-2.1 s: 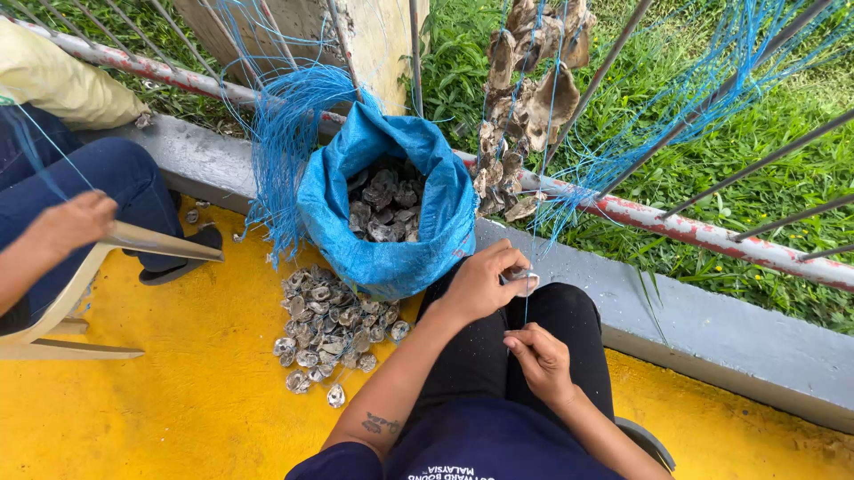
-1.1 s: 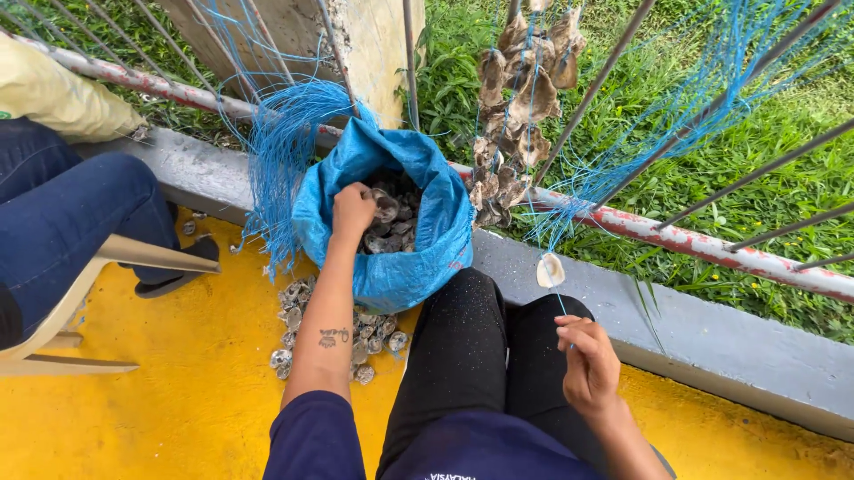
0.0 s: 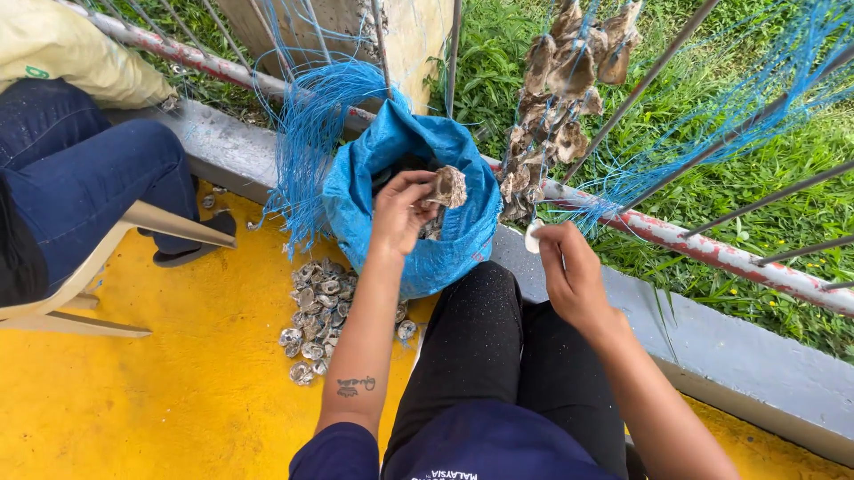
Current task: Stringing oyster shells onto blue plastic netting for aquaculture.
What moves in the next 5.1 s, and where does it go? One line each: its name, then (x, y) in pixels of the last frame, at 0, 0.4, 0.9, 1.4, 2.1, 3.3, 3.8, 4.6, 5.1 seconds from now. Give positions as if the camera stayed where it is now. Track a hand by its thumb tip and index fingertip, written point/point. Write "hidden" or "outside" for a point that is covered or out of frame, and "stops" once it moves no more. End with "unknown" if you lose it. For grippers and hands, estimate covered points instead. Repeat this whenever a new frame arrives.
small white oyster shell: (534, 236) hidden hidden hidden hidden hidden hidden (570, 189) (562, 188)
rough brown oyster shell: (450, 187) (450, 205) (461, 216) (496, 229) (503, 236) (567, 254) (596, 251) (609, 249) (597, 253)
blue plastic string: (536, 224) (487, 215) (480, 217) (495, 208) (499, 222) (590, 252) (614, 233) (615, 226) (613, 226)
left hand: (425, 187)/(427, 178) (445, 197)/(460, 198) (452, 202)/(466, 204) (478, 211)/(486, 209) (488, 226)/(494, 221) (586, 227)/(582, 234) (609, 248)/(608, 231) (614, 242)/(615, 226) (612, 239)/(606, 233)
right hand: (543, 241)/(538, 236) (496, 220)/(497, 212) (485, 224)/(486, 213) (484, 257)/(505, 209) (501, 261)/(509, 251) (594, 269)/(602, 264) (624, 246)/(628, 240) (625, 234)/(629, 231) (624, 229)/(630, 223)

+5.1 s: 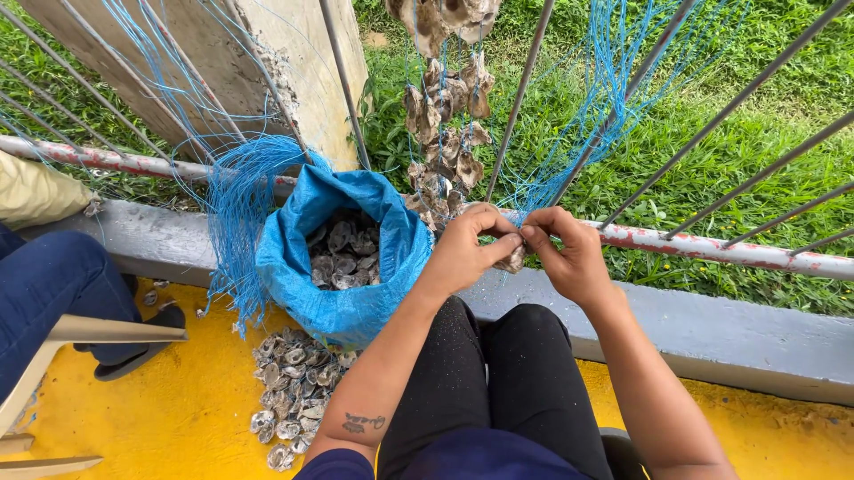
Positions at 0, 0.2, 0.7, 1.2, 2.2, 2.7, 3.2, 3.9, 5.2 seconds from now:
rough brown oyster shell: (511, 256) (509, 253) (505, 239) (514, 238) (510, 247) (495, 248) (497, 246) (506, 238) (525, 217)
blue plastic string: (518, 229) (515, 226) (509, 263) (508, 266) (507, 227) (506, 227) (505, 228) (506, 265) (515, 245)
left hand: (518, 241)/(514, 237) (517, 236)/(512, 234) (510, 221)/(509, 221) (516, 218)/(511, 218) (504, 221)/(499, 222) (492, 218)/(495, 230) (492, 219)/(493, 232) (500, 224)/(492, 229) (516, 253)/(509, 236)
right hand: (527, 229)/(531, 223) (526, 228)/(530, 222) (524, 235)/(523, 220) (530, 227)/(525, 216) (519, 231)/(516, 222) (513, 231)/(519, 220) (514, 237)/(513, 225) (525, 233)/(532, 232) (523, 254)/(528, 245)

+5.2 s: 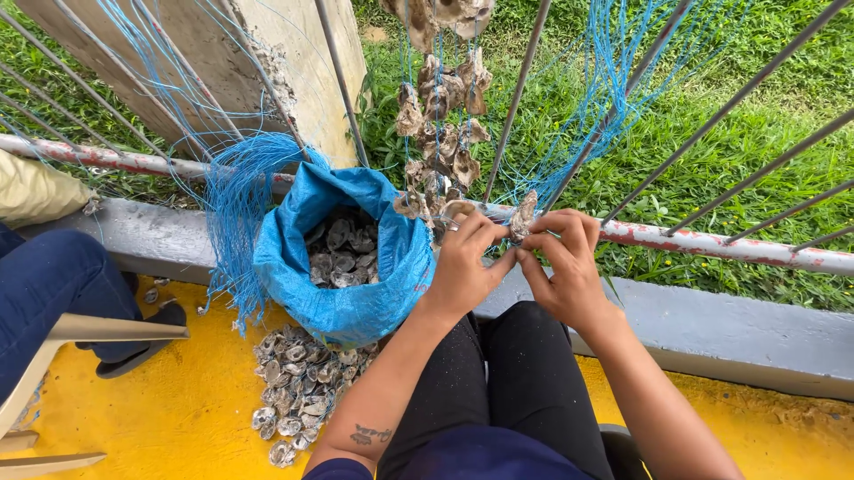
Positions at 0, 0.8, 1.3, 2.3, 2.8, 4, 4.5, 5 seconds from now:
rough brown oyster shell: (523, 216) (508, 262) (500, 260) (514, 290) (509, 275) (502, 258) (500, 258) (493, 257)
blue plastic string: (514, 244) (513, 253) (502, 252) (504, 259) (494, 247) (498, 246) (496, 251) (491, 248)
left hand: (515, 252)/(507, 235) (503, 259)/(500, 247) (495, 241)/(487, 244) (507, 271)/(505, 267) (502, 257)/(501, 255) (498, 255)/(495, 252) (493, 256)/(489, 252) (486, 249)/(490, 253)
right hand: (521, 253)/(526, 244) (526, 262)/(526, 251) (517, 276)/(506, 267) (511, 255)/(515, 253) (521, 266)/(504, 244) (507, 257)/(512, 250) (510, 255)/(504, 246) (504, 257)/(501, 248)

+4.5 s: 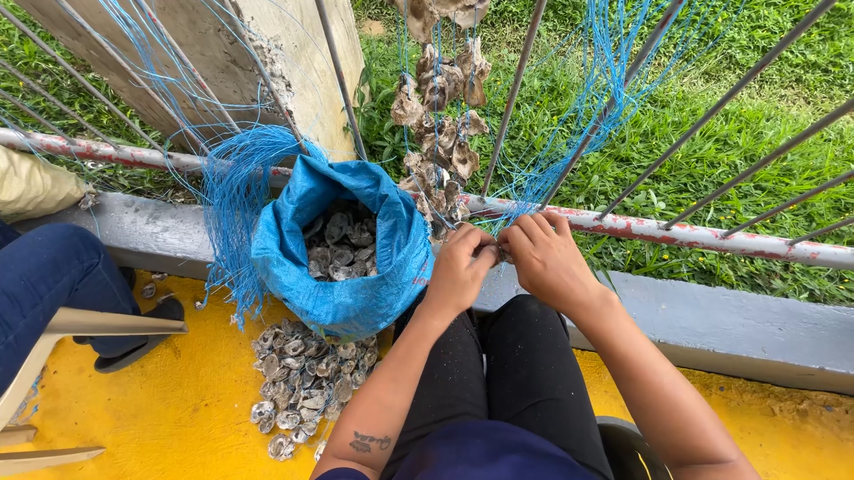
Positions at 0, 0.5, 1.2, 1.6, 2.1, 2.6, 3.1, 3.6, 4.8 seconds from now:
rough brown oyster shell: (500, 251) (493, 249) (491, 235) (497, 221) (493, 233) (516, 249) (530, 254) (506, 239) (495, 322)
blue plastic string: (496, 243) (492, 240) (494, 236) (495, 235) (498, 243) (508, 245) (510, 246) (511, 241) (501, 277)
left hand: (493, 248)/(490, 244) (486, 242)/(491, 246) (494, 243)/(493, 240) (488, 239)/(491, 235) (494, 245)/(491, 244) (503, 246)/(502, 242) (504, 252)/(501, 250) (506, 258)/(504, 262) (484, 295)/(490, 286)
right hand: (511, 247)/(504, 238) (505, 249)/(502, 239) (504, 248)/(503, 241) (506, 243)/(506, 234) (507, 252)/(507, 242) (514, 254)/(517, 245) (521, 249)/(526, 240) (522, 240)/(529, 233) (491, 307)/(496, 306)

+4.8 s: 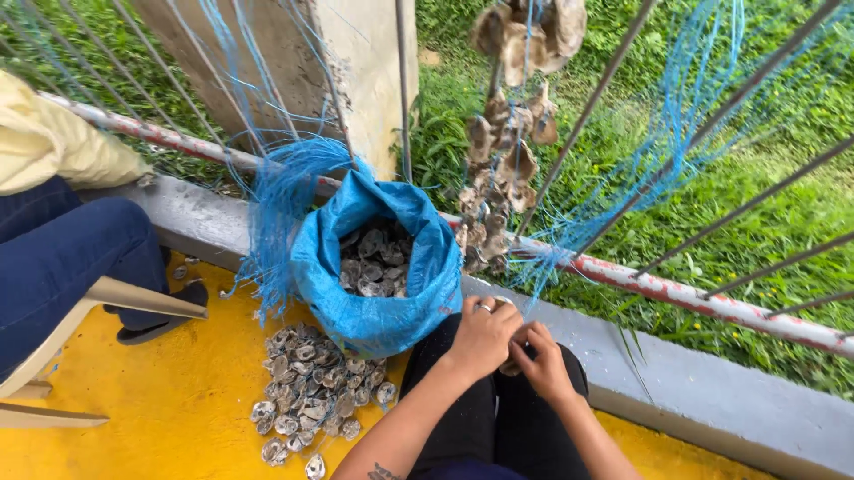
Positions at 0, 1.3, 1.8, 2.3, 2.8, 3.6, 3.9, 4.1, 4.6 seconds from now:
blue plastic string: hidden outside outside outside hidden hidden (551, 363) (503, 372) (531, 359)
left hand: (506, 333)/(514, 324) outside outside (209, 112)/(217, 103) (425, 313)/(439, 317) (417, 280)/(419, 264) (361, 234)/(359, 232) (379, 243)/(379, 238) (404, 246)/(401, 229)

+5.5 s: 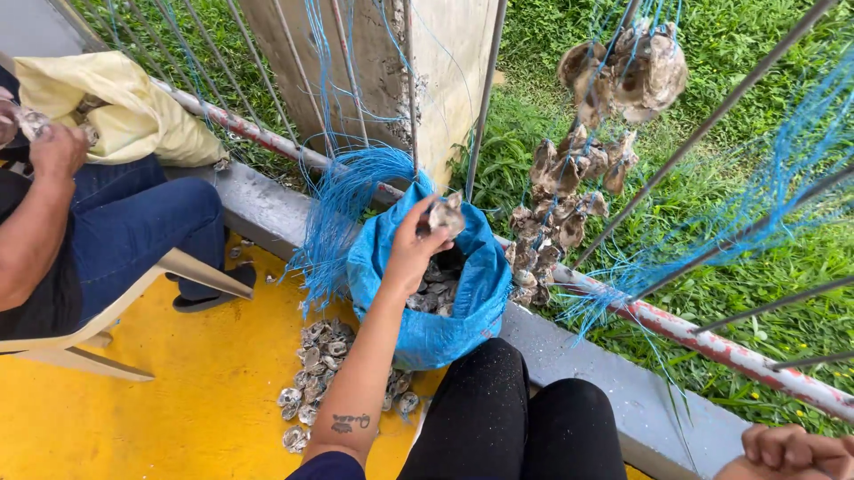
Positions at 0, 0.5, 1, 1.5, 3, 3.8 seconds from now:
blue plastic string: (675, 407) (637, 313) (589, 292) (568, 297) (566, 275) (533, 307)
jagged gray-brown oyster shell: (446, 215) (500, 194) (517, 215) (515, 230) (585, 287) (569, 289)
left hand: (446, 230)/(437, 199) (494, 216)/(478, 188) (485, 213)/(512, 220) (486, 223)/(512, 238) (586, 310)/(591, 274) (584, 321)/(576, 289)
right hand: (833, 451)/(783, 458) (661, 335)/(647, 332) (609, 301)/(612, 296) (588, 297)/(588, 291) (617, 298)/(622, 263) (567, 319)/(571, 310)

